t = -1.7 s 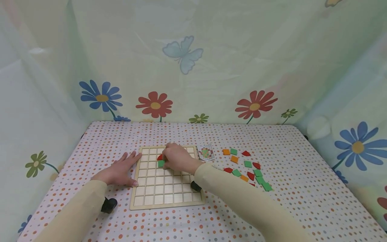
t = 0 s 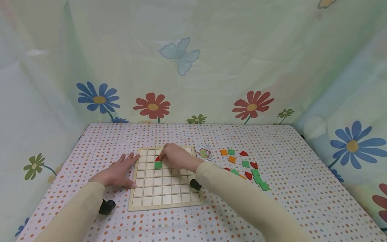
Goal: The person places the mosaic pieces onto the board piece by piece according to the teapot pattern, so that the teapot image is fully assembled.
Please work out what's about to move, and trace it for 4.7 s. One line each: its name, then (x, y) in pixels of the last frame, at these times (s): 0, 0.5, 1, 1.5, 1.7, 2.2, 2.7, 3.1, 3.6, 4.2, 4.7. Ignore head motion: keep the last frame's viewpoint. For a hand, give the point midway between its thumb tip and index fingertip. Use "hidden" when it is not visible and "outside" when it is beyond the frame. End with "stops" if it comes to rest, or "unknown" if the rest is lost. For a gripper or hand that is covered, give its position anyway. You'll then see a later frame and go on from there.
green square tile: (232, 152) (232, 152) (232, 152) (232, 152) (231, 151) (229, 146) (202, 149) (183, 155) (171, 160) (166, 164) (166, 165)
right hand: (171, 161) (205, 145) (243, 147) (241, 152) (241, 152) (239, 147) (211, 151) (193, 156) (181, 162) (177, 166) (176, 166)

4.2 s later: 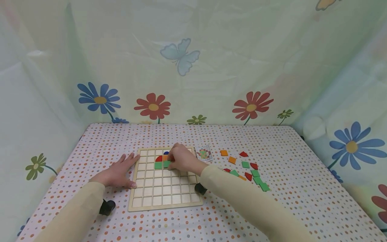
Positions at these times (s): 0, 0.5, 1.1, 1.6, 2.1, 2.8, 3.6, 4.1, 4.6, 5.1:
green square tile: (246, 165) (246, 165) (246, 165) (246, 165) (246, 165) (246, 164) (244, 163) (230, 158) (206, 155) (187, 161)
right hand: (177, 166) (176, 167) (180, 164) (197, 151) (247, 147) (256, 165) (255, 164) (240, 158) (218, 157) (197, 162)

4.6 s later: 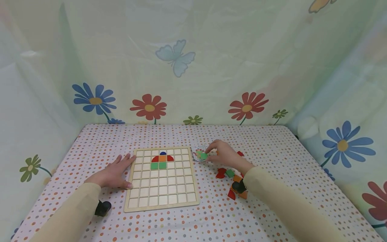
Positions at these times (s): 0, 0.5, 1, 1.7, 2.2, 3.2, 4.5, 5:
green square tile: (203, 155) (183, 161) (174, 164) (171, 165) stops
right hand: (214, 157) (193, 162) (184, 164) (181, 167) (183, 164) (216, 157) (261, 172) (260, 172)

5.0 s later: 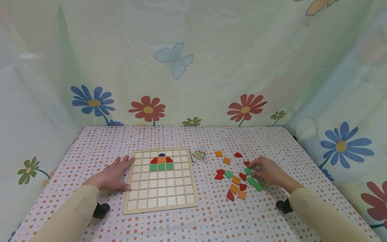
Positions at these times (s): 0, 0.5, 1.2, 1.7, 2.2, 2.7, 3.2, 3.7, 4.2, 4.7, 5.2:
green square tile: (248, 171) (245, 168) (210, 162) (185, 163) (167, 172) (162, 174) stops
right hand: (259, 173) (255, 169) (220, 161) (195, 164) (178, 173) (172, 176) (172, 176) (171, 176) (180, 167) (219, 159) (253, 168)

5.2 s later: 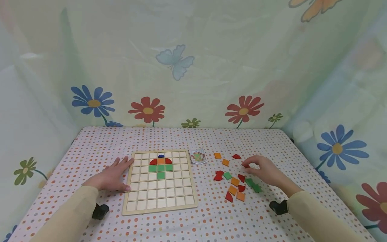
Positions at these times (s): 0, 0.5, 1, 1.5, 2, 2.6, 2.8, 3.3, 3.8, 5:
orange square tile: (235, 182) (235, 182) (235, 182) (235, 182) (235, 182) (235, 182) (235, 182) (235, 182) (234, 181) (220, 174)
right hand: (251, 169) (265, 186) (266, 189) (265, 189) (262, 187) (265, 190) (262, 189) (248, 186) (244, 184) (230, 175)

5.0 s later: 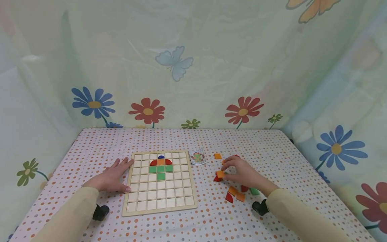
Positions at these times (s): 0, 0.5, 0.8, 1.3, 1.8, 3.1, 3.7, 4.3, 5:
orange square tile: (220, 174) (189, 174) (176, 175) (160, 174) (153, 176) stops
right hand: (230, 176) (200, 174) (187, 175) (171, 176) (164, 178) (167, 174) (202, 155) (225, 152) (227, 156)

